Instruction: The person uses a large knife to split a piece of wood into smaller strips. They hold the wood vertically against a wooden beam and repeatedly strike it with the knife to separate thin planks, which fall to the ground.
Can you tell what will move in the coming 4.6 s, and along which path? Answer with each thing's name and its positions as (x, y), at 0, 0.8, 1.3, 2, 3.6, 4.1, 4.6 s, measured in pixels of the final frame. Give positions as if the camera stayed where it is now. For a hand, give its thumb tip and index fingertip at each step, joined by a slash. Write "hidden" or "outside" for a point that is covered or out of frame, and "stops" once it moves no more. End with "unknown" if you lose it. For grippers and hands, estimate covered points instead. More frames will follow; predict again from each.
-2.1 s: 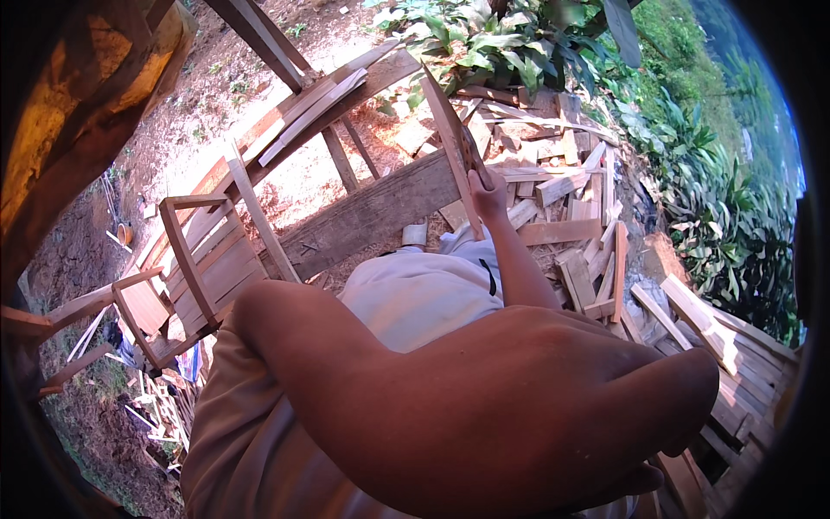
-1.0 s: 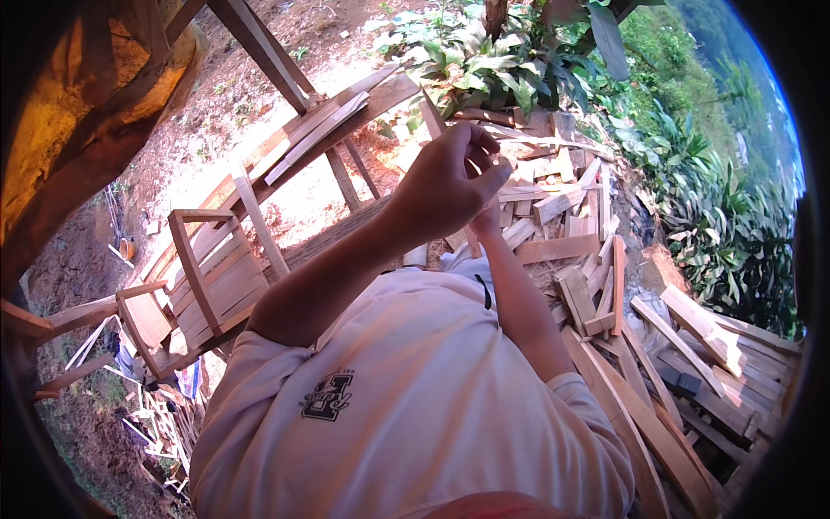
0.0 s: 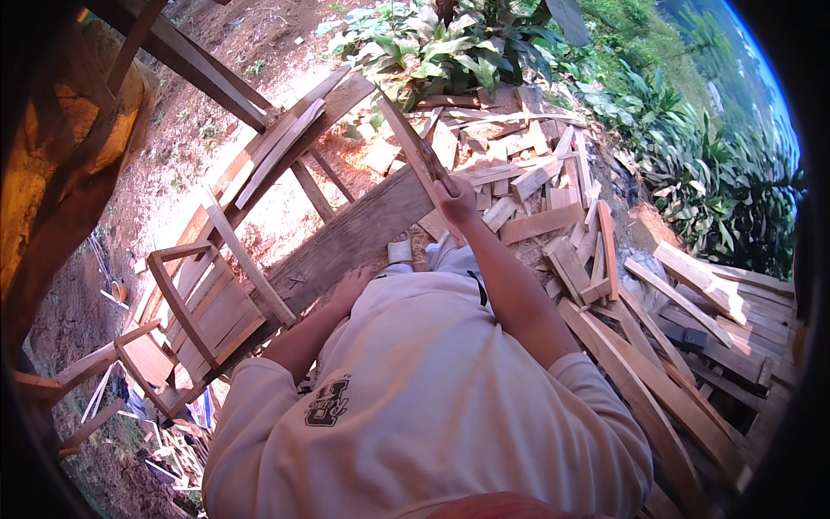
left hand: (374, 288)/(370, 271) (366, 288)/(364, 274) (371, 280)/(369, 278) (382, 291)/(375, 279) (365, 255)/(361, 250) (392, 256)/(414, 265) (351, 267)/(354, 273)
right hand: (436, 183)/(439, 192) (430, 186)/(437, 197) (441, 180)/(444, 191) (450, 175)/(455, 187) (447, 176)/(449, 189) stops

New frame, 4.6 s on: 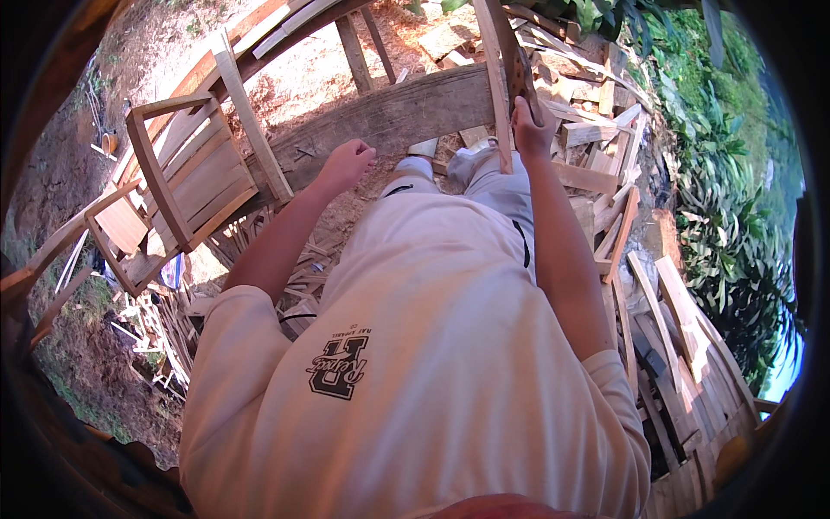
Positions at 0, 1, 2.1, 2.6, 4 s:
hand saw with wooden handle: (516, 62) (515, 61) (516, 57) (505, 72) (510, 89)
long narrow wooden strip: (498, 80) (498, 80) (498, 80) (498, 80) (469, 102)
left hand: (375, 152)/(376, 159) (386, 212)/(387, 214) (388, 211)/(389, 211) (364, 209)/(362, 207) (471, 18)/(473, 30)
right hand: (519, 101)/(515, 113) (519, 99)/(515, 112) (522, 100)/(520, 117) (505, 110)/(506, 125) (509, 133)/(508, 145)

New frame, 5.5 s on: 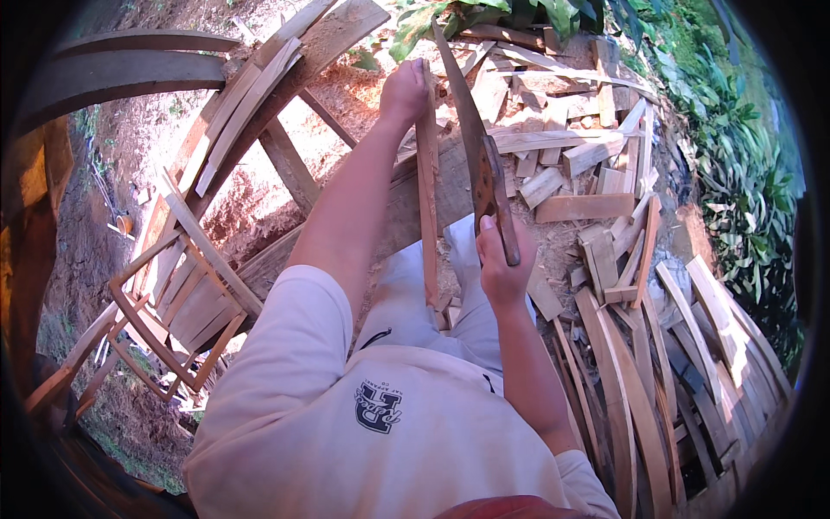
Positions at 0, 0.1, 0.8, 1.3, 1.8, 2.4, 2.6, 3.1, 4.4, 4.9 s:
hand saw with wooden handle: (477, 149) (478, 152) (450, 107) (452, 114) (452, 116) (455, 112) (449, 125) (434, 155) (455, 93) (459, 88)
long narrow wooden strip: (427, 188) (421, 191) (423, 204) (420, 206) (418, 200) (420, 196) (420, 197) (416, 198) (423, 195) (415, 183)
left hand: (422, 60)/(419, 75) (420, 65)/(417, 79) (425, 82)/(424, 96) (429, 81)/(430, 94) (432, 59)/(425, 84) (432, 60)/(430, 83) (433, 67)/(429, 87) (419, 67)/(418, 88) (426, 61)/(421, 84) (417, 55)/(412, 75)
right hand: (489, 221)/(487, 239) (488, 224)/(486, 242) (455, 156)/(456, 182) (460, 166)/(461, 191) (456, 169)/(457, 193) (459, 165)/(460, 186) (450, 185)/(449, 208) (428, 224)/(427, 240) (451, 132)/(447, 157) (462, 116)/(455, 136)

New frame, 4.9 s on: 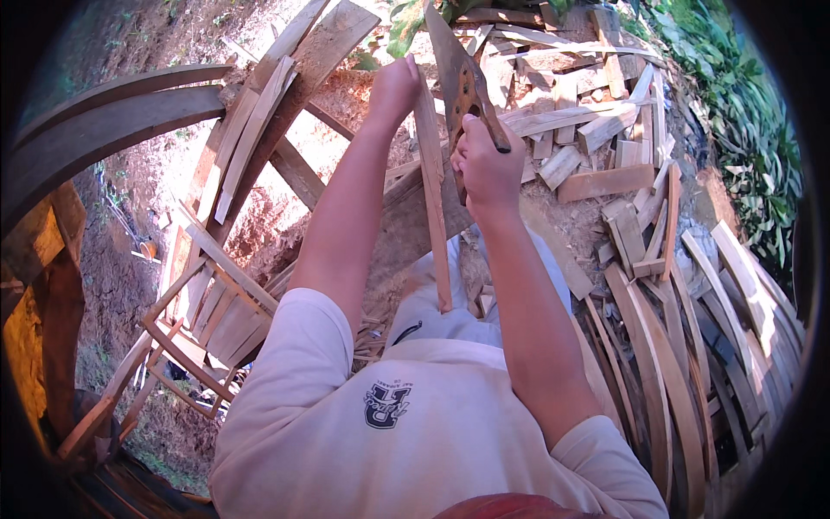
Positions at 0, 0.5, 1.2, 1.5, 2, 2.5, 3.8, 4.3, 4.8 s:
hand saw with wooden handle: (462, 88) (488, 156) (522, 200) (523, 213) (558, 278) (599, 329) (500, 333) (470, 344) (450, 355)
long narrow wooden strip: (432, 188) (427, 178) (434, 161) (436, 159) (442, 255) (436, 396) (430, 447) (415, 425) (395, 422)
left hand: (414, 54)/(412, 74) (409, 87)/(405, 94) (448, 250)/(424, 251) (454, 248)/(439, 245) (440, 283)/(457, 267) (465, 412)/(457, 366) (410, 489)/(392, 438) (425, 430)/(410, 422) (381, 418)/(372, 413)
right hand: (469, 117)/(465, 139) (504, 222)/(503, 242) (528, 286)/(525, 306) (534, 293)/(533, 315) (559, 329)/(557, 345) (583, 369)/(576, 367) (522, 370)/(522, 357) (491, 376)/(500, 369) (473, 379)/(486, 376)

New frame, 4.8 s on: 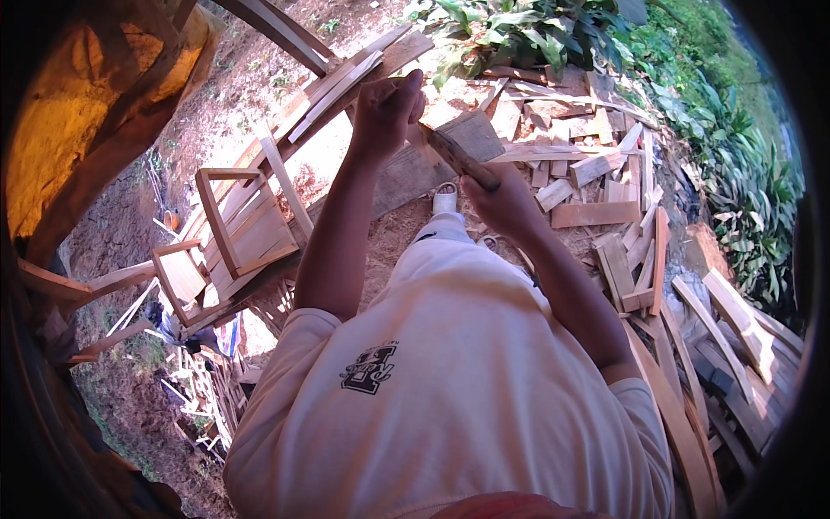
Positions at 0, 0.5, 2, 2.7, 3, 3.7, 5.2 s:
hand saw with wooden handle: (450, 151) (439, 150) (454, 269) (456, 162) (427, 128) (478, 197) (471, 195)
long narrow wooden strip: (415, 132) (398, 106) (384, 167) (432, 119) (437, 141) (431, 119) (442, 164)
left hand: (421, 73)/(406, 115) (406, 55)/(395, 93) (260, 47)/(290, 70) (449, 105)/(443, 127) (458, 147)/(447, 151) (460, 124)/(441, 121) (485, 249)/(462, 213)
right hand: (464, 180)/(474, 195) (459, 189)/(469, 200) (503, 343)/(508, 352) (460, 191)/(470, 204) (472, 206)/(479, 220) (468, 204)/(479, 217) (474, 253)/(479, 255)

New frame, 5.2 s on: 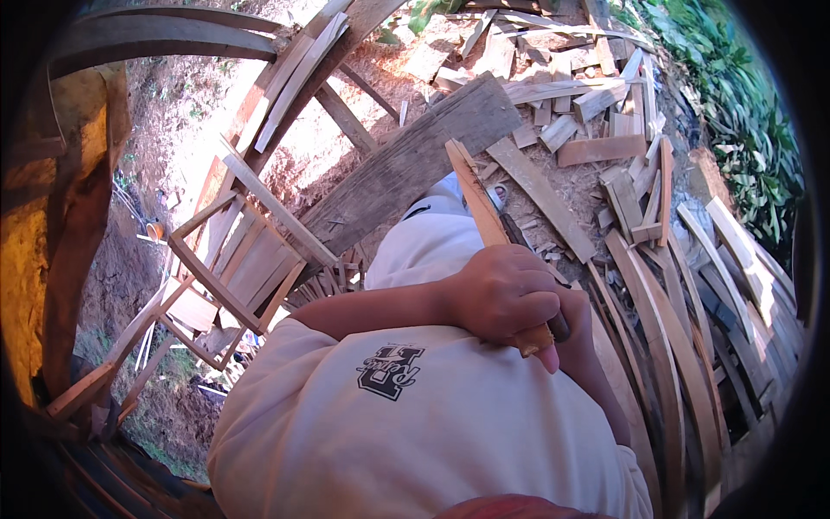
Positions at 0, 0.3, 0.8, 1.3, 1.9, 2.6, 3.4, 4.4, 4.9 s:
hand saw with wooden handle: (514, 231) (509, 222) (496, 203) (462, 166) (551, 260) (479, 141) (561, 260) (511, 184) (498, 162)
long narrow wooden strip: (490, 227) (486, 215) (483, 206) (401, 118) (531, 234) (512, 199) (533, 231) (506, 207) (501, 202)
left hand: (549, 346)/(526, 311) (553, 335)/(529, 302) (546, 331)/(523, 280) (268, 20)/(296, 68) (581, 294)/(555, 252) (611, 281)/(583, 250) (578, 259)/(545, 225) (580, 325)/(563, 300) (577, 317)/(561, 295)
right hand: (525, 308)/(528, 306) (515, 303)/(522, 295) (515, 277)/(520, 279) (503, 242)/(509, 245) (535, 257)/(537, 254) (554, 260)/(558, 260) (578, 324)/(578, 330) (556, 288)/(559, 292) (538, 245)/(542, 246)

